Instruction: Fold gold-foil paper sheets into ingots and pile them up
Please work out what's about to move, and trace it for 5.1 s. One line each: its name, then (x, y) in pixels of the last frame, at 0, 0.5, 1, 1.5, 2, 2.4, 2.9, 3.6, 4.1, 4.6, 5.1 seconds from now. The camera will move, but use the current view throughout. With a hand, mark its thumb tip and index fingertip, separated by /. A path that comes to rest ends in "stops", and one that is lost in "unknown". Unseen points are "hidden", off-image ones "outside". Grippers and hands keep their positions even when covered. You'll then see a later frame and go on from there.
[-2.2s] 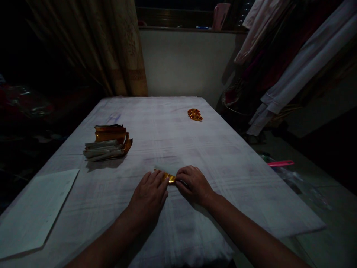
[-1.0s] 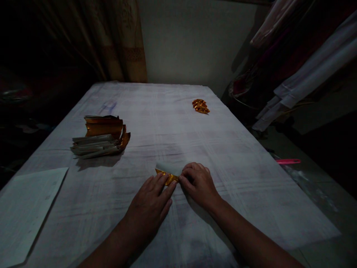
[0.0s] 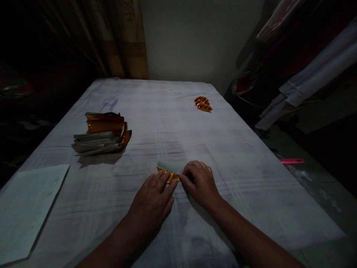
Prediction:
left hand: (169, 195)/(176, 181) (169, 193)/(177, 181) (168, 191)/(176, 181) (160, 178)/(165, 174) (157, 173)/(161, 174) (162, 178)/(160, 182) (163, 183)/(169, 179) (164, 199)/(168, 179) (159, 199)/(164, 180) (163, 197)/(166, 180) (171, 203)/(173, 183)
right hand: (182, 174)/(184, 178) (179, 174)/(182, 175) (182, 175)/(179, 176) (178, 184)/(175, 179) (174, 184)/(176, 178) (180, 176)/(179, 177) (176, 180)/(171, 171) (176, 192)/(177, 169) (180, 197)/(179, 173) stops

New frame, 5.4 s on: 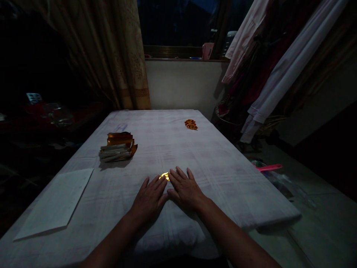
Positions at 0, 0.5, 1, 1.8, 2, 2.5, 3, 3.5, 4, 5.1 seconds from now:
gold foil paper ingot: (165, 176) (167, 179) (169, 180) (172, 181) (174, 179) (176, 178) stops
left hand: (167, 196)/(168, 181) (163, 192)/(168, 183) (162, 180)/(165, 177) (169, 190)/(177, 185) (169, 187)/(177, 185) (174, 187)/(176, 189) (172, 187)/(176, 188) (176, 197)/(181, 190) stops
right hand: (167, 191)/(166, 175) (173, 192)/(171, 178) (176, 190)/(175, 179) (182, 184)/(179, 174) (184, 181)/(178, 173) (188, 185)/(178, 183) (183, 185)/(179, 184) (185, 188)/(182, 186) (181, 185)/(182, 185) (179, 185)/(182, 183)

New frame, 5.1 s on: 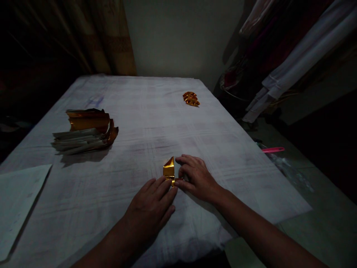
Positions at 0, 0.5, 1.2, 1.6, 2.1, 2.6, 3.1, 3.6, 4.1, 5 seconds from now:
left hand: (171, 202)/(178, 190) (170, 201)/(178, 191) (164, 188)/(166, 190) (160, 180)/(162, 184) (168, 192)/(173, 189) (176, 197)/(178, 182) (177, 197)/(179, 180) stops
right hand: (176, 181)/(179, 178) (183, 175)/(182, 175) (191, 169)/(178, 162) (180, 181)/(179, 180) (182, 178)/(180, 178) (180, 173)/(180, 174) (183, 171)/(180, 173) (181, 172)/(180, 173) (179, 172)/(181, 172) (182, 166)/(179, 157)

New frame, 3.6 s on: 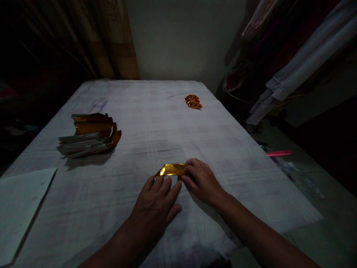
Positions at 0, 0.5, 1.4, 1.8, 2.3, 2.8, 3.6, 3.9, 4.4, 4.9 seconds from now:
left hand: (179, 202)/(181, 186) (180, 203)/(180, 183) (178, 201)/(179, 184) (178, 201)/(180, 183) (178, 201)/(180, 184) (156, 185)/(162, 182) (156, 181)/(163, 179) (160, 178)/(160, 180) (161, 171)/(157, 178) (160, 169)/(156, 173)
right hand: (184, 176)/(183, 177) (181, 177)/(184, 176) (184, 170)/(181, 161) (186, 171)/(181, 160) (181, 181)/(174, 178) unknown

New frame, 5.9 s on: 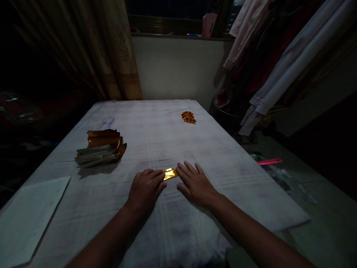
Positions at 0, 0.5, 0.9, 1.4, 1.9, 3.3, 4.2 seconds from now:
gold foil paper ingot: (170, 173) (169, 173) (165, 165) (165, 160) stops
left hand: (163, 182)/(167, 176) (161, 177)/(162, 178) (160, 159)/(158, 169) (159, 158)/(159, 161) (158, 162)/(159, 159) (155, 159)/(157, 164) (156, 159)/(158, 165)
right hand: (177, 185)/(175, 170) (175, 177)/(173, 172) (171, 161)/(169, 166) (171, 158)/(168, 162) (172, 160)/(166, 157) (171, 158)/(168, 161) (170, 157)/(168, 162)

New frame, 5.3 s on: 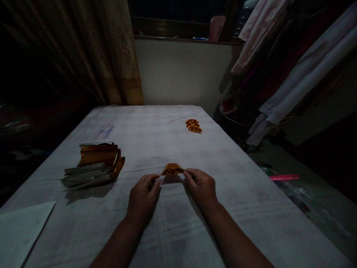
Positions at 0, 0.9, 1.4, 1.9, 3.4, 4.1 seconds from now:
gold foil paper ingot: (172, 170) (197, 131) stops
flat gold foil sheet: (98, 154) (98, 154) (98, 154) (98, 154) (100, 156) (149, 176)
left hand: (158, 180)/(160, 179) (155, 176)/(157, 178) (155, 176)/(157, 178) (142, 175)/(147, 179) (64, 181)/(81, 192) (98, 187)/(104, 194)
right hand: (186, 173)/(181, 174) (205, 133)/(205, 134) (203, 136)/(205, 133) (182, 149)/(179, 147) (120, 149)/(121, 152) (166, 162)/(166, 164)

